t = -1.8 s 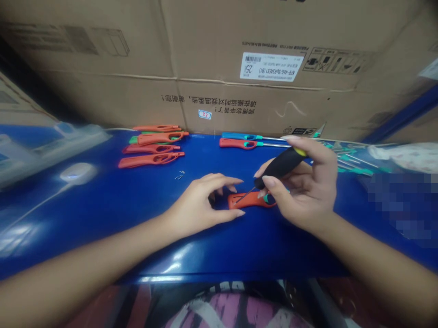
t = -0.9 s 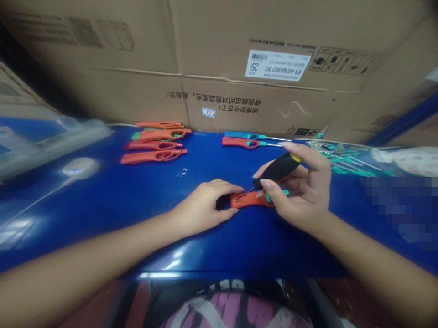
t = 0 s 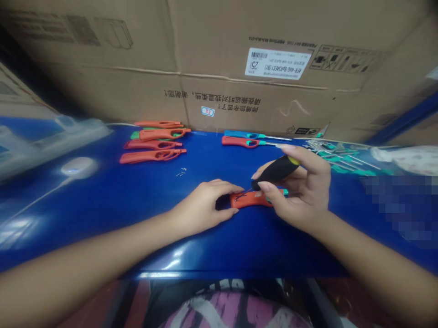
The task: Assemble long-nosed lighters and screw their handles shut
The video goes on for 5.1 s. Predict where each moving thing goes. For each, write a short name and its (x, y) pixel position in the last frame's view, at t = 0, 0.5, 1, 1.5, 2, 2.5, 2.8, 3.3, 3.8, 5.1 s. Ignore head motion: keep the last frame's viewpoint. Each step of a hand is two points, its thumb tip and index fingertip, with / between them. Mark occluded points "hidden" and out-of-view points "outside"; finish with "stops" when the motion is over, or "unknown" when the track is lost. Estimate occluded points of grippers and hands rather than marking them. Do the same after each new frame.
black and yellow screwdriver: (275, 171) (272, 172) (256, 163) (251, 162) (266, 169) (253, 167) (264, 171) (252, 163) (253, 166) (259, 174)
right hand: (260, 188)/(283, 149) (259, 188)/(278, 147) (253, 171)/(251, 139) (258, 160)/(239, 138) (250, 174)/(246, 149) (256, 170)/(244, 138) (254, 173)/(248, 149) (259, 162)/(244, 135) (257, 168)/(244, 140) (263, 169)/(246, 158)

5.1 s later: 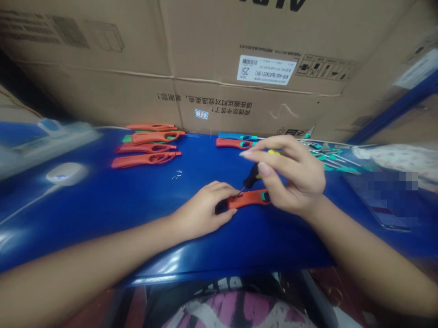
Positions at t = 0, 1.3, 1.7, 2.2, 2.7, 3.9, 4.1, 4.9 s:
black and yellow screwdriver: (255, 173) (249, 172) (248, 168) (256, 169) (257, 173) (253, 173) (247, 172) (248, 173)
right hand: (258, 169)/(242, 159) (256, 171)/(236, 155) (255, 168)/(238, 145) (253, 170)/(248, 158) (248, 175)/(244, 163) (244, 181)/(239, 162) (253, 178)/(233, 156) (254, 175)/(234, 157)

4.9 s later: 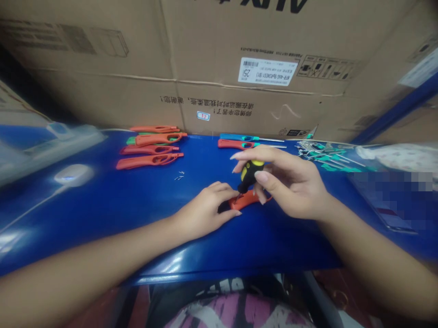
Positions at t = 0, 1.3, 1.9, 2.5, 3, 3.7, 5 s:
black and yellow screwdriver: (249, 174) (249, 174) (253, 177) (247, 174) (305, 131) (307, 162) (321, 168)
orange long-nosed lighter: (250, 197) (249, 197) (249, 197) (249, 196) (246, 193) (243, 191) (240, 178)
left hand: (241, 213)/(245, 197) (241, 213)/(243, 199) (241, 213)/(244, 198) (241, 213)/(244, 197) (229, 206)/(237, 189) (229, 197)/(234, 186) (224, 180)/(227, 175)
right hand: (255, 176)/(235, 158) (244, 183)/(234, 161) (245, 182)/(240, 169) (250, 183)/(236, 158) (285, 141)/(290, 130) (308, 172)/(299, 169) (273, 177)/(275, 177)

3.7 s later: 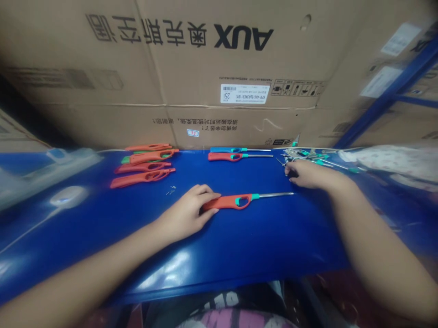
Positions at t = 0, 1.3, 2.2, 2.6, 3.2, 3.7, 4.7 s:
black and yellow screwdriver: (290, 169) (298, 176) stops
orange long-nosed lighter: (231, 201) (228, 189) (231, 146) stops
left hand: (218, 208)/(223, 197) (213, 192)/(217, 187) (223, 147)/(225, 146) (222, 147)/(225, 147) (246, 161)/(250, 156) (245, 157)/(250, 154) (232, 157)/(238, 156)
right hand: (294, 179)/(286, 177) (261, 186)/(262, 186) (254, 186)/(247, 183) stops

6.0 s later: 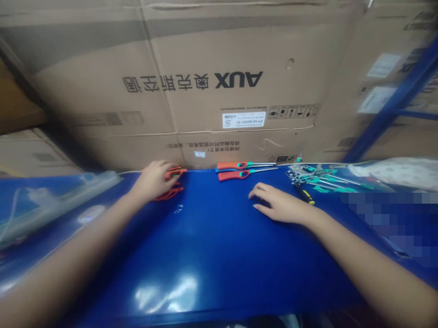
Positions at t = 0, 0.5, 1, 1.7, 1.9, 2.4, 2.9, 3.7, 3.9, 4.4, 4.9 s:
orange handle shell half: (171, 173) (161, 176) (199, 186) (229, 216) (230, 216) (231, 217) (227, 213) (226, 210) (224, 210) (226, 206) (229, 204)
orange handle shell half: hidden hidden (201, 189) (232, 219) (233, 219) (234, 211) (245, 202) (234, 233) (233, 233) (232, 225) (234, 223)
left hand: (181, 176)/(181, 169) (160, 181)/(162, 177) (191, 193)/(194, 187) (223, 223)/(231, 210) (222, 223)/(232, 210) (223, 222)/(229, 208) (222, 219)/(226, 204) (222, 218)/(226, 208) (223, 218)/(226, 205) (222, 226)/(234, 217) (227, 241)/(235, 217)
right hand: (256, 206)/(249, 201) (253, 206)/(248, 202) (249, 203)/(245, 197) (244, 225)/(234, 214) (244, 226)/(236, 213) (243, 219)/(238, 213) (258, 191)/(253, 194) (247, 224)/(245, 220) (245, 222)/(242, 216) (245, 218)/(243, 215) (246, 209)/(242, 206)

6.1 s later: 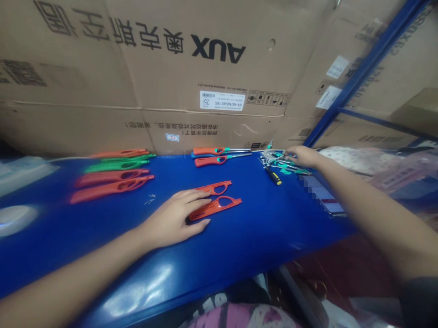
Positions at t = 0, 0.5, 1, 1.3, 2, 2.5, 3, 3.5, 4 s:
lighter valve with thin tube and wire: (279, 150) (272, 136) (222, 167) (206, 183) (207, 204) (209, 210) (209, 211) (214, 215) (214, 218)
left hand: (208, 221)/(213, 202) (205, 215)/(212, 204) (205, 216)/(208, 195) (213, 201)/(211, 187) (205, 206)/(210, 195) (210, 211)/(214, 214) (209, 216)/(215, 211) (209, 221)/(214, 214) (211, 224)/(214, 219)
right hand: (286, 158)/(285, 159) (283, 144)/(282, 146) (242, 169)/(239, 172) (228, 192)/(224, 193) (228, 206)/(219, 204) (227, 211)/(218, 209) (225, 213)/(218, 212) (223, 218)/(218, 216) (223, 221)/(219, 218)

